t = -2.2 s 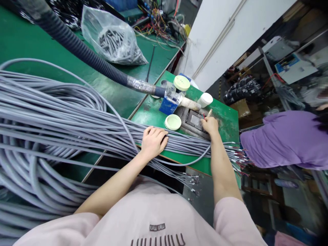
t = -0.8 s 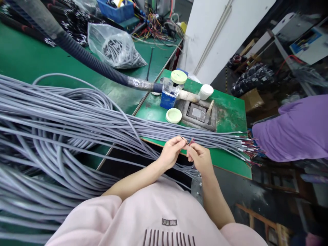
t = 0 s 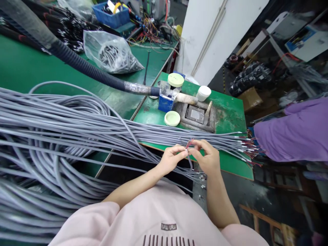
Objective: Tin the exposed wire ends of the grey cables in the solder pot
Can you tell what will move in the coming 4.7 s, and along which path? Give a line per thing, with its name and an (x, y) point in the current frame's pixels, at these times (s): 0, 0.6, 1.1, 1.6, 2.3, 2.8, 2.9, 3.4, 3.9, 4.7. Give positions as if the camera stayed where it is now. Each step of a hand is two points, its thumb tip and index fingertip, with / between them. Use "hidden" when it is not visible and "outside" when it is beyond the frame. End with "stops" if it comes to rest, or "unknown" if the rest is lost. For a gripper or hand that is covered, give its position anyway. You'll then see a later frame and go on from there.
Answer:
grey cable with exposed wire ends: (191, 164) (187, 167) (185, 168) (183, 169) (213, 157) (197, 143) (197, 142) (194, 140) (206, 135) (202, 132)
left hand: (188, 153)/(189, 153) (183, 154)/(186, 154) (181, 151)/(183, 152) (175, 142)/(178, 142) (166, 135)/(168, 130) (164, 131)/(167, 130) stops
right hand: (190, 148)/(189, 144) (197, 139)/(195, 141) (184, 143)/(181, 146) (185, 155)/(177, 149) (202, 116)/(196, 115) (180, 102)/(178, 106) (179, 102)/(177, 106) (175, 102)/(174, 107) (204, 98)/(201, 103) (204, 102)/(203, 106)

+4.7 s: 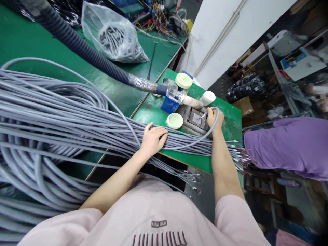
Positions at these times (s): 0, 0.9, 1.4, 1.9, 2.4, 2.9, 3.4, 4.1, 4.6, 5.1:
grey cable with exposed wire ends: (203, 138) (222, 187) (212, 192) (203, 195) (195, 197) (192, 195) (193, 195) (192, 179) (187, 164) (202, 176)
left hand: (167, 134)/(170, 134) (194, 170)/(195, 173) (190, 162)/(188, 171) (186, 158)/(187, 165) (183, 157)/(182, 167) (183, 153)/(182, 162) (185, 153)/(182, 161) (186, 151)/(181, 158) (186, 152)/(181, 156) (188, 163)/(187, 163)
right hand: (209, 108)/(207, 112) (209, 169)/(205, 163) (200, 177)/(196, 170) unknown

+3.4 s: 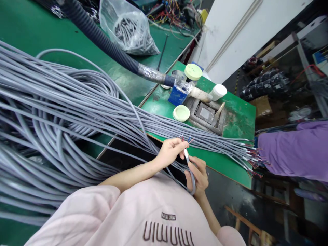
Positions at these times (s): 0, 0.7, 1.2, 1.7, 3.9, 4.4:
grey cable with exposed wire ends: (194, 183) (194, 168) (190, 154) (205, 167) (208, 151) (217, 157)
left hand: (189, 142)/(185, 151) (190, 140)/(184, 148) (189, 140)/(184, 146) (191, 152)/(191, 153) unknown
right hand: (187, 170)/(188, 164) (199, 161)/(199, 149) (187, 153)/(187, 138) (197, 137)/(194, 126) (209, 118)/(208, 114) (223, 125)/(218, 117)

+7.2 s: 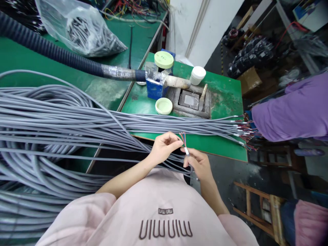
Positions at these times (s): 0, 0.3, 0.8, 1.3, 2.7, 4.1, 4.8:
grey cable with exposed wire ends: (190, 164) (190, 162) (189, 148) (189, 144) (200, 136) (180, 166) (182, 163)
left hand: (183, 142)/(178, 144) (184, 144)/(179, 145) (172, 134)/(172, 132) (166, 135)/(168, 126) (165, 134)/(168, 126) (175, 137)/(176, 135) (182, 144)/(184, 142)
right hand: (186, 156)/(179, 151) (187, 144)/(183, 140) (177, 117)/(178, 124) (166, 102)/(167, 106) (191, 98)/(192, 100) (176, 136)/(178, 142) (182, 140)/(183, 133)

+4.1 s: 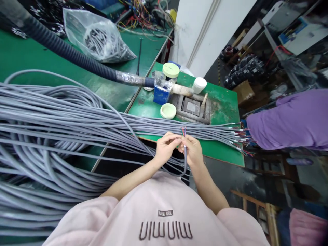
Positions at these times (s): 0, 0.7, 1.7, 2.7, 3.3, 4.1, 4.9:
grey cable with exposed wire ends: (185, 166) (187, 163) (183, 165) (180, 161) (204, 145) (191, 140) (202, 131)
left hand: (181, 139)/(182, 137) (187, 145)/(189, 144) (190, 154)/(190, 157) (176, 137)/(177, 141) (167, 132)/(167, 124) stops
right hand: (182, 138)/(183, 144) (187, 142)/(187, 136) (192, 133)/(193, 139) (182, 148)/(175, 145) (193, 106)/(189, 103) (176, 103)/(175, 102) (205, 99)/(205, 99)

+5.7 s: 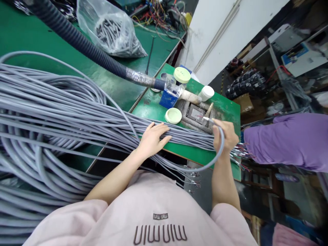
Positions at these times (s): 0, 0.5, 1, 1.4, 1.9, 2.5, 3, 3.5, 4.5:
grey cable with exposed wire ends: (215, 160) (193, 182) (192, 185) (190, 183) (185, 185) (184, 177) hidden hidden hidden
grey cable with exposed wire ends: hidden hidden hidden hidden hidden hidden (212, 156) (196, 170) (192, 179)
left hand: (171, 138)/(173, 131) (192, 158)/(193, 160) (194, 162)/(192, 170) (192, 160)/(189, 168) (195, 159)/(187, 169) (188, 144)/(189, 142) (192, 155)/(191, 155) (199, 160)/(196, 159) (190, 151)/(188, 151)
right hand: (212, 127)/(212, 122) (189, 174)/(189, 173) (190, 178)/(188, 176) (188, 176)/(185, 174) (185, 180)/(181, 179) (193, 184)/(190, 179) (251, 156)/(246, 151) (193, 172)/(187, 165) (190, 168)/(184, 171)

